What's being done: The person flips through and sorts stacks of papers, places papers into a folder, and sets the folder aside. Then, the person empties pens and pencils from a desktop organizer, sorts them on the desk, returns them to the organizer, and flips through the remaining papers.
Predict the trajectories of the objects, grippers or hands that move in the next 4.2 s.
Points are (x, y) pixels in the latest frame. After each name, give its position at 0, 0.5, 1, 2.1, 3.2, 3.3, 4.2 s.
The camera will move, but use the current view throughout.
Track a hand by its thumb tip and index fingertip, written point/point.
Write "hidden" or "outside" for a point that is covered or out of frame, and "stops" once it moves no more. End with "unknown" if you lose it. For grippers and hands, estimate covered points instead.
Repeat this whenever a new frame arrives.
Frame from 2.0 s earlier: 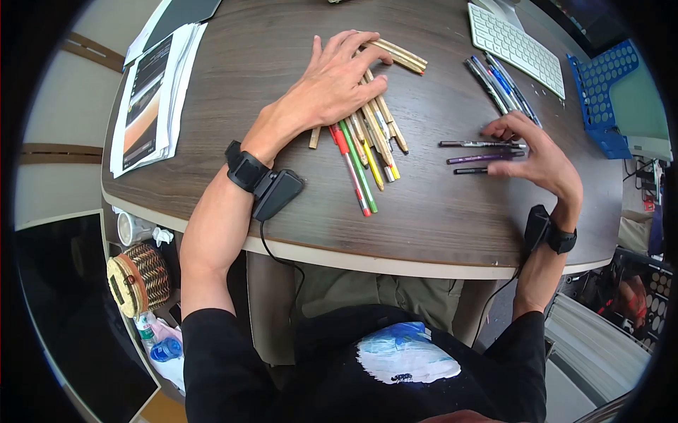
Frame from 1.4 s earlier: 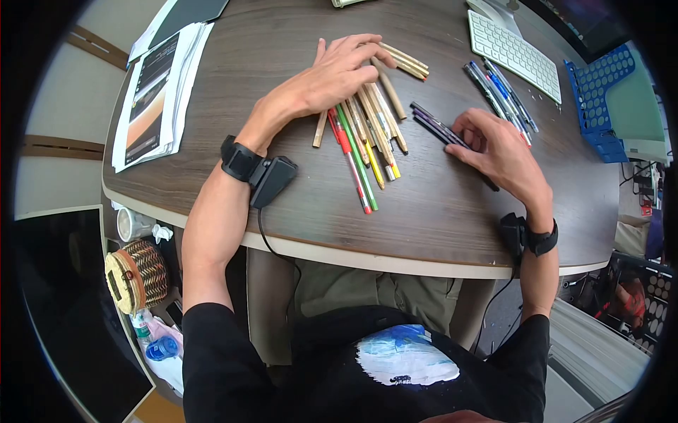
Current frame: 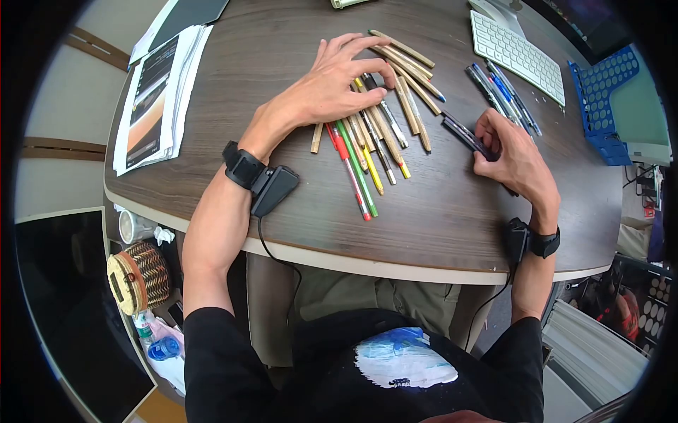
bunch of natural wood pencils: (403, 85) (407, 67) (404, 49) stops
yellow pencil: (394, 148) (394, 148) (394, 148) (394, 148) (400, 130) (400, 131) (453, 134)
bunch of dark purple pencils: (470, 140) (471, 126) (460, 142) (453, 162) (450, 152) (454, 134) (458, 128)
black-capped clear pen: (388, 114) (388, 114) (388, 114) (423, 98) (484, 104) stops
left hand: (381, 96)/(382, 87) (397, 106)/(401, 97) (367, 77)/(376, 72) (384, 83)/(383, 75) (372, 102)/(372, 93) (373, 103)/(375, 96) (365, 109)/(374, 104)
right hand: (480, 157)/(483, 136) (477, 138)/(482, 122) (465, 155)/(469, 138) (458, 138)/(463, 122) (459, 160)/(464, 143) (459, 154)/(465, 137) (477, 152)/(464, 123)

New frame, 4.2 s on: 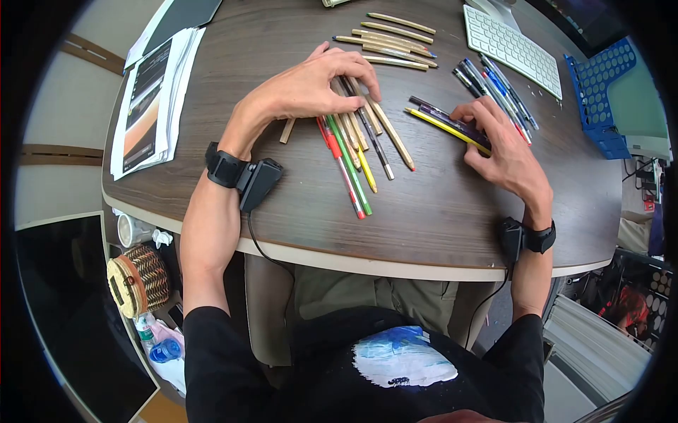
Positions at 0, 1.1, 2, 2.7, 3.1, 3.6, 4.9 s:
yellow pencil: (447, 130) (418, 151) (412, 144) (446, 142) (443, 147) stops
bunch of dark purple pencils: (453, 124) (423, 134) (426, 139) (447, 131) (444, 136) stops
dark brown pencil: (369, 130) (369, 130) (393, 140) (437, 141) (430, 147) (423, 149) (430, 152)
left hand: (359, 107)/(368, 102) (349, 73)/(353, 69) (370, 92)/(350, 82) (343, 97)/(343, 91) (352, 69)/(347, 58) (318, 80)/(303, 69) (332, 122)/(353, 109)
right hand: (473, 148)/(459, 119) (421, 163)/(419, 129) (422, 185)/(424, 140) (468, 165)/(462, 136) (467, 166)/(462, 137) (456, 167)/(455, 137) (455, 166)/(458, 137)

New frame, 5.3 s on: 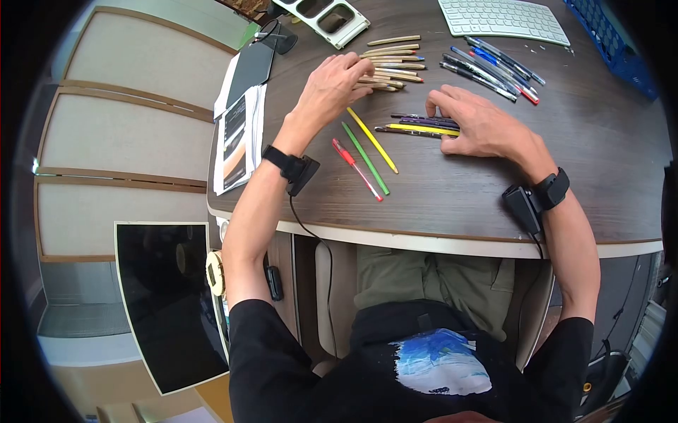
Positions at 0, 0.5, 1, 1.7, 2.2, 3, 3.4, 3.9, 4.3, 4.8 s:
red gel pen: (358, 170) (358, 170) (358, 170) (357, 178) (390, 106) (446, 89) (446, 89) (438, 85) (463, 77) (469, 68)
green pencil: (366, 159) (366, 159) (386, 151) (422, 134) (436, 150) stops
yellow pencil: (373, 140) (373, 140) (389, 146) (423, 130) (438, 143) stops
left hand: (370, 86)/(369, 74) (364, 94)/(365, 87) (361, 137)/(363, 124) (340, 176)/(349, 163) (374, 112)/(374, 100) (354, 67)/(354, 68) (350, 71)/(350, 80) stops
right hand: (448, 142)/(441, 115) (448, 141)/(441, 115) (439, 133)/(439, 107) (441, 140)/(430, 108) (438, 86)/(449, 81) (557, 354)/(580, 299) (443, 244)/(418, 211) (451, 83)/(443, 73) (474, 83)/(482, 49) (476, 77)/(469, 49)

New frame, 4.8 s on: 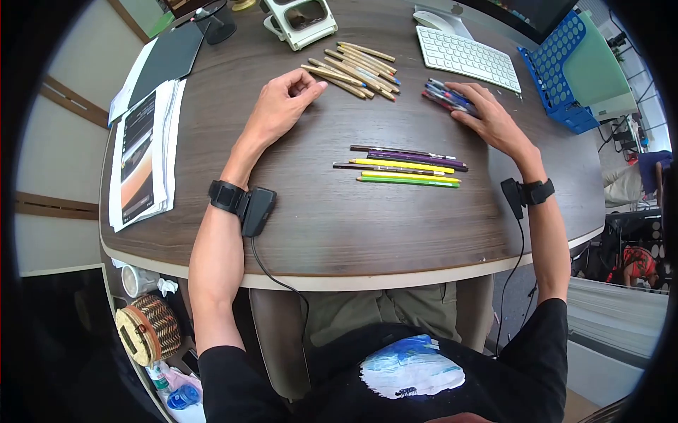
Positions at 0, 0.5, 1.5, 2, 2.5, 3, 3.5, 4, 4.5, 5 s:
bunch of ballpoint pens: (452, 97) (459, 97) (482, 109) (482, 115) (481, 125) (518, 91) (492, 90) (488, 105) (495, 105) (461, 73)
right hand: (454, 115)/(450, 86) (447, 106)/(445, 71) (486, 161)/(485, 146) (480, 124)/(479, 93) (479, 131)/(478, 104) (503, 73)/(507, 77) (471, 92)/(474, 93) (483, 87)/(470, 82) (488, 87)/(487, 96) (447, 70)/(446, 70)

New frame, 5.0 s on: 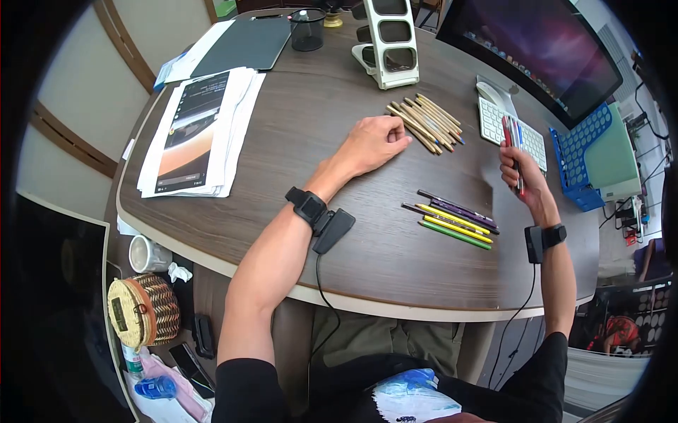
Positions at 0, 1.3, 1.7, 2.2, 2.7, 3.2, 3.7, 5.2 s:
bunch of natural wood pencils: (427, 123) (427, 123) (427, 123) (427, 123) (427, 123) (422, 119) (431, 128) (485, 128)
bunch of ballpoint pens: (515, 153) (399, 9) (397, 7) (393, 6) (394, 6) hidden hidden hidden
right hand: (503, 147)/(502, 147) (421, 12)/outside (410, 12)/outside (414, 9)/(418, 6) (425, 36)/(423, 28) (416, 144)/(431, 96) (428, 147)/(434, 109) (470, 125)/(475, 120)

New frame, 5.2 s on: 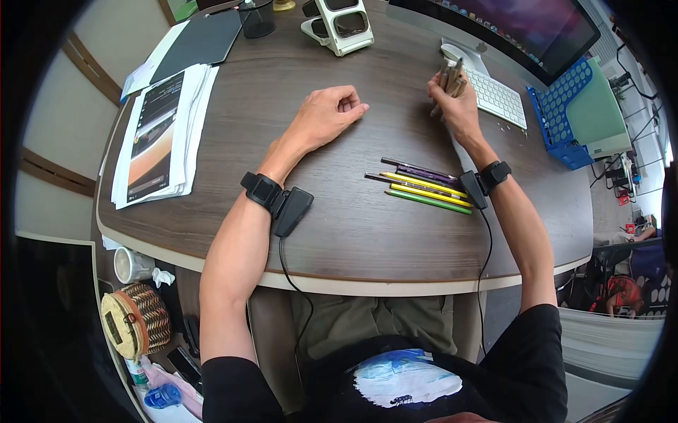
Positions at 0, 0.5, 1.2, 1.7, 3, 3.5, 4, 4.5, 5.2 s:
bunch of natural wood pencils: (450, 87) (445, 90) (369, 113) (368, 116) (353, 95) (349, 97) (344, 97) (352, 92) (377, 42)
left hand: (369, 108)/(352, 112) (369, 108)/(352, 113) (364, 74)/(364, 70) (362, 73)/(366, 81) (332, 64)/(332, 68) (321, 67)/(333, 70) (315, 69)/(330, 71) (317, 60)/(329, 65) (324, 58)/(322, 54)
right hand: (431, 84)/(438, 78) (433, 81)/(425, 77) (344, 130)/(351, 127) (339, 119)/(346, 123) (380, 83)/(359, 99) (378, 82)/(353, 94) (374, 82)/(347, 93) (374, 75)/(352, 86) (391, 34)/(387, 46)

